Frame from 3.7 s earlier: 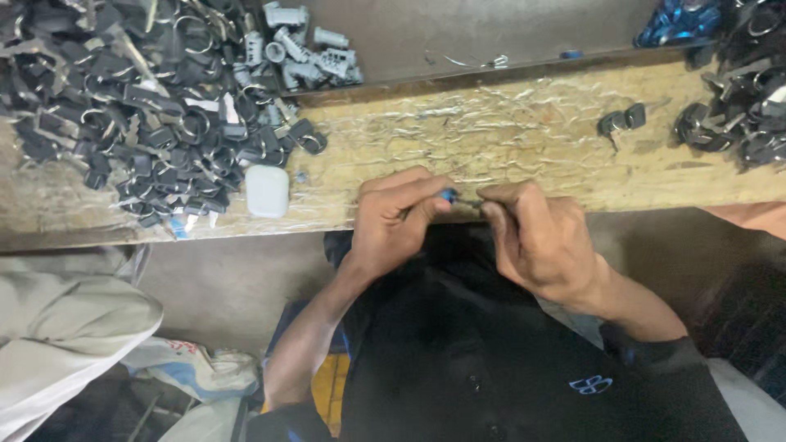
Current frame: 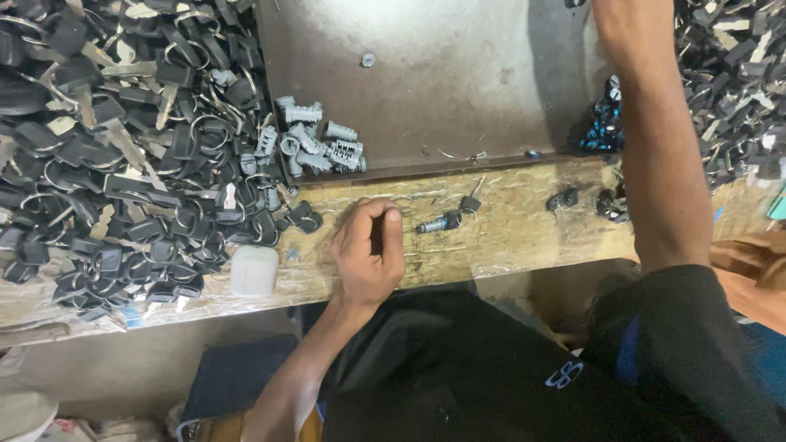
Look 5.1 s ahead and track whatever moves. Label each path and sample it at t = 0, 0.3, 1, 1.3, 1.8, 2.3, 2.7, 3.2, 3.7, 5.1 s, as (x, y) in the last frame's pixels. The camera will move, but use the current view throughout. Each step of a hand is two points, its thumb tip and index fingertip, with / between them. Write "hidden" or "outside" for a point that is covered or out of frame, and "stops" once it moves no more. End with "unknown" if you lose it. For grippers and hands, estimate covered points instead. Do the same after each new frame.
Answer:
left hand: (392, 211)/(390, 208) (396, 207)/(395, 209) (445, 257)/(444, 261) (438, 252)/(433, 251) (394, 210)/(392, 211) (394, 202)/(395, 204) (418, 233)/(426, 229) (410, 247)/(419, 245) (389, 221)/(393, 218) (430, 255)/(420, 257)

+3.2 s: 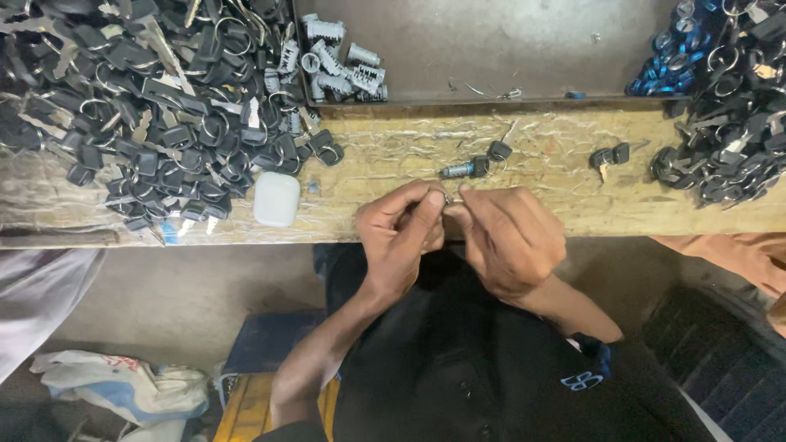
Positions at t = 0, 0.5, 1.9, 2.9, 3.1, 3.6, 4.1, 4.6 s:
grey lock cylinder: hidden hidden (467, 212) (424, 169) (425, 173) (455, 227) (438, 276) (451, 260)
blue metal lock cap: hidden hidden hidden hidden hidden (472, 211) (442, 263) (459, 248)
left hand: (438, 199)/(447, 198) (418, 173)/(424, 171) (457, 207)/(447, 209) (423, 168)/(418, 164) (425, 172)/(420, 165) (451, 223)/(449, 216) (429, 254)/(423, 238) (447, 254)/(451, 230)
right hand: (458, 197)/(470, 183) (430, 128)/(423, 112) (469, 216)/(481, 198) unknown

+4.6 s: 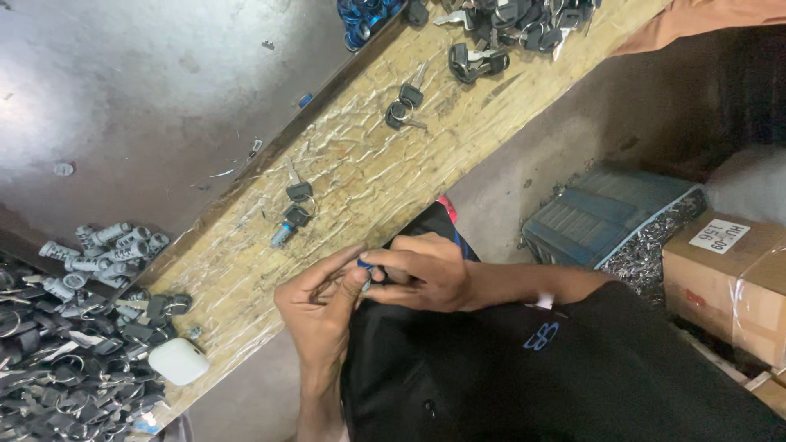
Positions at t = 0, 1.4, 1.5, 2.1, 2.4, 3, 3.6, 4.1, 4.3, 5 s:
pair of black-headed keys on a ring: (404, 106) (404, 106) (402, 110) (319, 231) (337, 139) stops
grey lock cylinder: (365, 280) (329, 267) (317, 266) (309, 282) (316, 254) (349, 233) (330, 224) (330, 231) (325, 233) (327, 243)
blue metal lock cap: (365, 264) (328, 265) (315, 263) (307, 284) (317, 254) (345, 229) (333, 191) (321, 151) stops
left hand: (364, 273)/(356, 248) (329, 260)/(336, 249) (316, 264)/(330, 251) (309, 285)/(318, 262) (324, 255)/(325, 241) (344, 233)/(356, 222) (320, 233)/(332, 212) (330, 233)/(327, 218) (328, 234)/(322, 221) (334, 247)/(317, 225)
right hand: (368, 288)/(368, 255) (411, 163)/(403, 146) (408, 125)/(412, 96) (364, 222)/(359, 206) (372, 155)/(360, 125) (353, 228)/(339, 216) (341, 148)/(336, 137) (336, 224)/(324, 210) (336, 224)/(325, 211) (349, 231)/(341, 225)

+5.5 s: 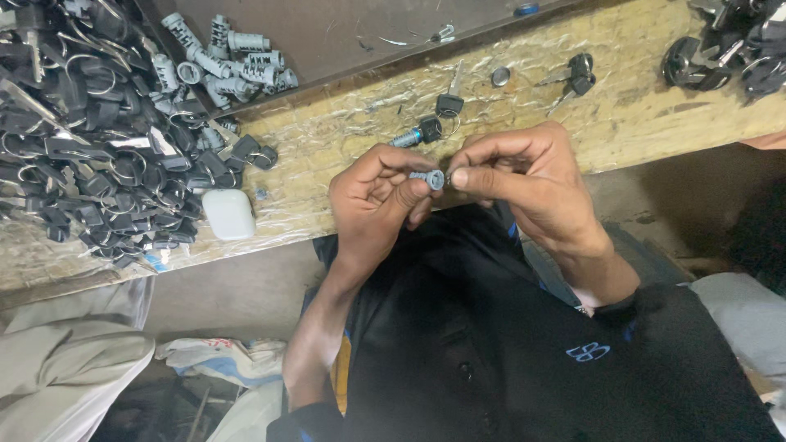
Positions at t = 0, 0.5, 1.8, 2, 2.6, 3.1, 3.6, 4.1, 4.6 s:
pair of black-headed keys on a ring: (580, 75) (580, 75) (580, 75) (580, 75) (580, 75) (580, 75) (580, 75) (580, 75) (560, 111)
grey lock cylinder: (429, 179) (430, 179) (432, 178) (431, 178) (434, 190) (433, 191) (430, 232) (456, 219) (437, 200)
blue metal lock cap: (500, 76) (500, 76) (500, 76) (500, 76) (500, 76) (466, 146) (439, 217) (470, 219) (445, 198)
left hand: (423, 182)/(426, 165) (435, 181)/(433, 169) (427, 178)/(422, 172) (426, 180)/(423, 173) (429, 185)/(426, 178) (426, 190)/(424, 180) (431, 215)/(425, 205) (462, 218)/(470, 208) (437, 198)/(445, 194)
right hand: (462, 178)/(453, 167) (459, 178)/(453, 172) (449, 181)/(449, 166) (440, 192)/(445, 174) (479, 144)/(479, 129) (463, 142)/(474, 127) (445, 223)/(445, 208) (458, 229)/(460, 223) (549, 132)/(566, 121)

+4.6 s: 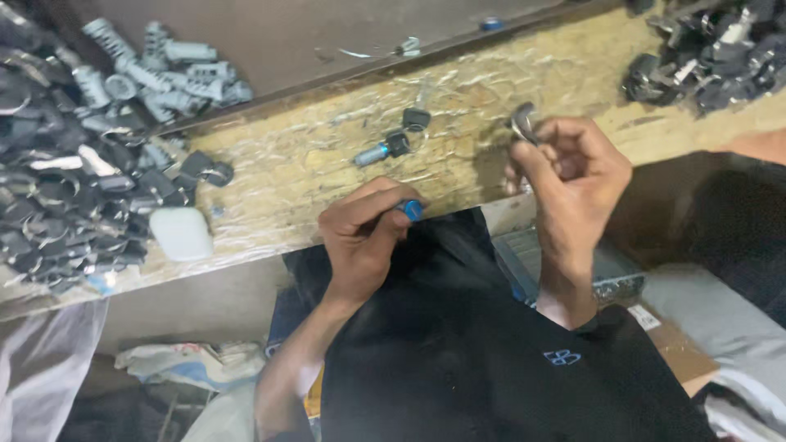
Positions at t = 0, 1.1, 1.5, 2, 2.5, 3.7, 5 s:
pair of black-headed keys on a ring: (524, 125) (406, 166) (367, 124) stops
grey lock cylinder: (405, 210) (392, 184) (366, 158) (361, 157) stops
blue metal lock cap: (413, 210) (404, 178) hidden hidden hidden hidden hidden
left hand: (405, 208)/(413, 203) (402, 181)/(403, 164) (372, 172)/(371, 135) (396, 135)/(403, 123) (381, 131)/(389, 123) (380, 134)/(389, 125) (374, 160)/(371, 154)
right hand: (515, 141)/(531, 130) (430, 166)/(439, 167) outside outside outside outside outside

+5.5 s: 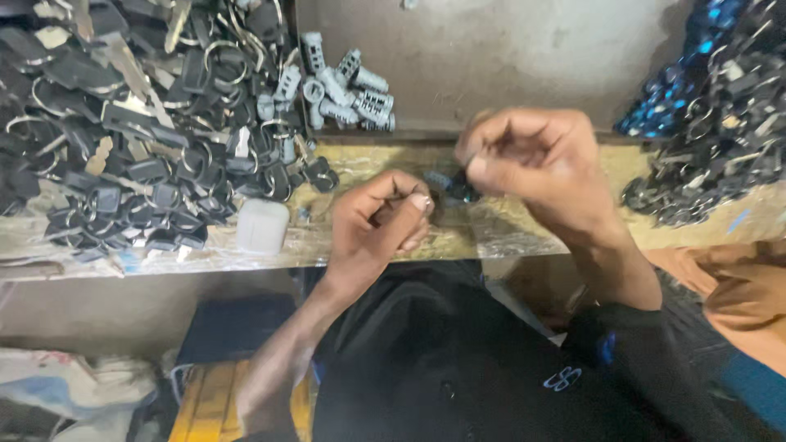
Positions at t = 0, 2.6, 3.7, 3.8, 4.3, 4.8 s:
grey lock cylinder: hidden hidden hidden hidden (379, 94) (483, 168)
left hand: (421, 203)/(424, 210) (398, 187)/(402, 190) (426, 219)/(430, 215) (427, 217)/(435, 215) (387, 190)/(385, 189) (419, 207)/(430, 220)
right hand: (478, 169)/(475, 157) (590, 68)/(595, 68) (445, 235)/(449, 220) (438, 229)/(444, 216) (392, 116)/(390, 84) (486, 168)/(487, 146)

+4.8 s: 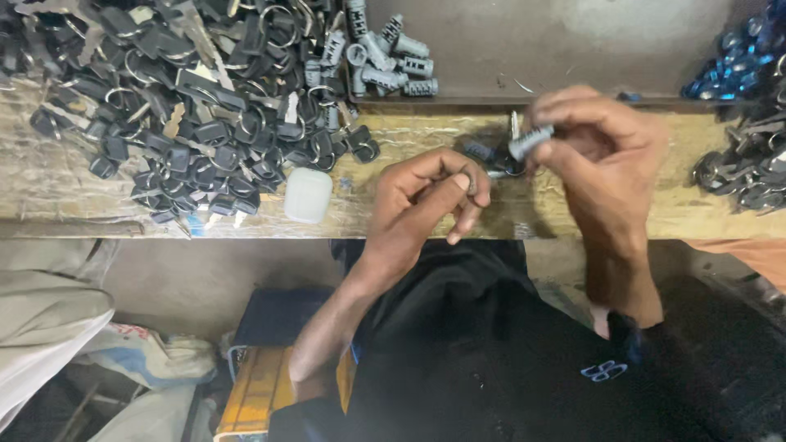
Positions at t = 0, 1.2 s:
grey lock cylinder: (531, 141) (539, 228)
left hand: (462, 182)/(473, 196) (544, 220)/(536, 219)
right hand: (534, 141)/(535, 117) (535, 236)/(556, 213)

